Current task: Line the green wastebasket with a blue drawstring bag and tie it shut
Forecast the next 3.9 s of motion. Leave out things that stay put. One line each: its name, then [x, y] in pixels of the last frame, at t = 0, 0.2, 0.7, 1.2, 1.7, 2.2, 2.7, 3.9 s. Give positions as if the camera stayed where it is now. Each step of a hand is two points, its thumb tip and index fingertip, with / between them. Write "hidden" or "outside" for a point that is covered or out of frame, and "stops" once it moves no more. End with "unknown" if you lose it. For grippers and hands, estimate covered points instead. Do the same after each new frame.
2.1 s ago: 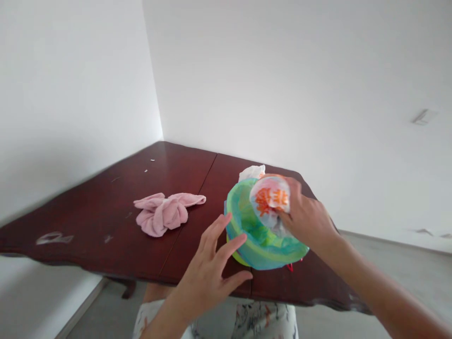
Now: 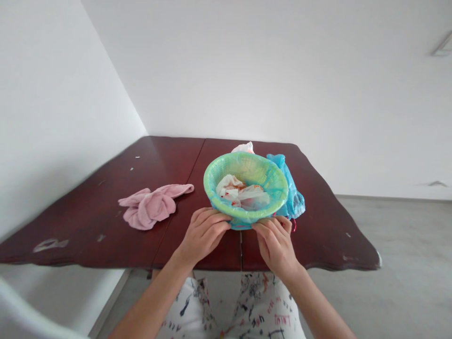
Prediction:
blue drawstring bag: [246, 188] [245, 189] [247, 192] [251, 201] [247, 188] [243, 186] [237, 194] [239, 176]
left hand: [225, 224]/[230, 227] [224, 222]/[228, 227] [232, 226]/[217, 225] [223, 202]/[206, 201] [194, 152]/[198, 169] [181, 120]/[192, 143] [211, 107]/[209, 119] [190, 98]/[197, 110]
right hand: [260, 227]/[251, 228] [259, 227]/[251, 227] [265, 228]/[272, 236] [293, 209]/[297, 215] [290, 172]/[292, 181] [308, 137]/[302, 132] [263, 156]/[264, 160] [307, 127]/[310, 119]

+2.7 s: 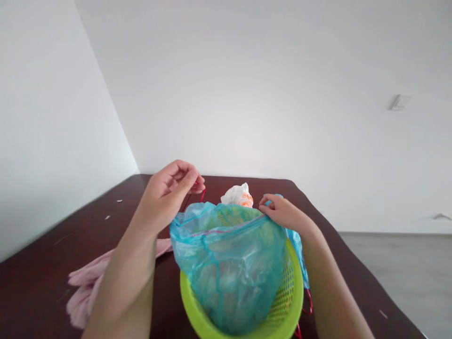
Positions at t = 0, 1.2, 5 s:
blue drawstring bag: [230, 264] [231, 248] [246, 227]
left hand: [198, 169]/[197, 177] [175, 160]/[184, 167] [297, 303]/[296, 277]
right hand: [259, 204]/[260, 208] [306, 189]/[309, 183] unknown

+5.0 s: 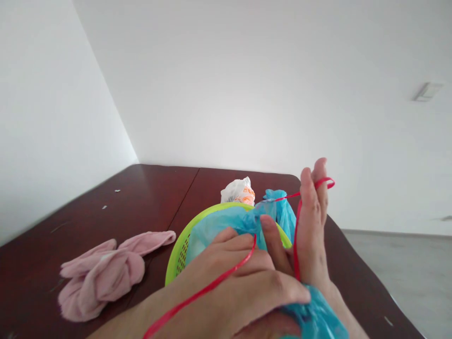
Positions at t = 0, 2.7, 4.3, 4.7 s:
blue drawstring bag: [244, 231] [249, 255] [240, 258] [227, 245]
left hand: [305, 334]/[304, 299] [82, 147]/[139, 130] unknown

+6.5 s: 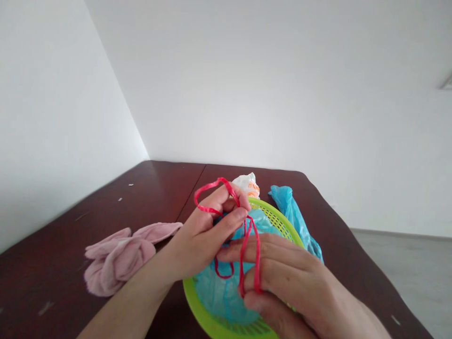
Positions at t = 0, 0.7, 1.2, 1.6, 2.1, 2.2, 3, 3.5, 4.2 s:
blue drawstring bag: [230, 282] [241, 286] [246, 280] [231, 279] [239, 286] [239, 286] [262, 302] [258, 263] [243, 272]
left hand: [251, 209]/[247, 213] [267, 267]/[263, 215] [229, 191]/[263, 217] [229, 180]/[256, 195] [231, 217]/[259, 257] [230, 221]/[259, 251] unknown
right hand: [243, 305]/[234, 310] [270, 244]/[260, 244] [280, 238]/[267, 249] [256, 284]/[260, 284] [266, 257]/[246, 221] [262, 251]/[242, 225] [282, 201]/[282, 219] [303, 184]/[293, 196] [258, 240]/[236, 201]

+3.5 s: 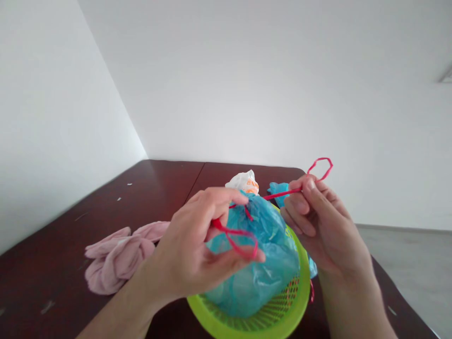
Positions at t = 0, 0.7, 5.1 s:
blue drawstring bag: [254, 259] [244, 266] [215, 178]
pink cloth: [122, 257] [122, 257] [117, 291]
left hand: [256, 243]/[250, 211] [247, 233]/[256, 209] [115, 276]/[119, 270]
right hand: [299, 179]/[290, 192] [255, 237]/[232, 198] outside

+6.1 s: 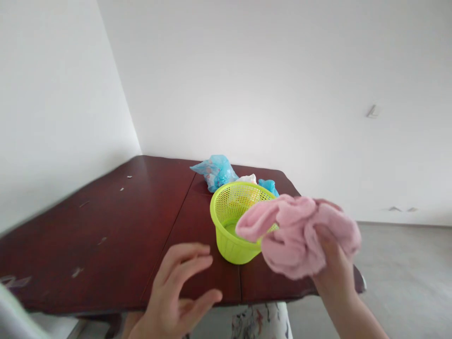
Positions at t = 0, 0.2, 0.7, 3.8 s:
green mesh wastebasket: [242, 221] [243, 227] [247, 226] [252, 213]
pink cloth: [300, 235] [257, 209] [261, 248] [144, 217]
left hand: [215, 288]/[210, 258] [245, 259]/[213, 206] [246, 267]/[217, 223] [155, 229]/[138, 222]
right hand: [310, 206]/[308, 196] [261, 189]/[259, 190] [248, 245]/[247, 239] [276, 305]/[267, 290]

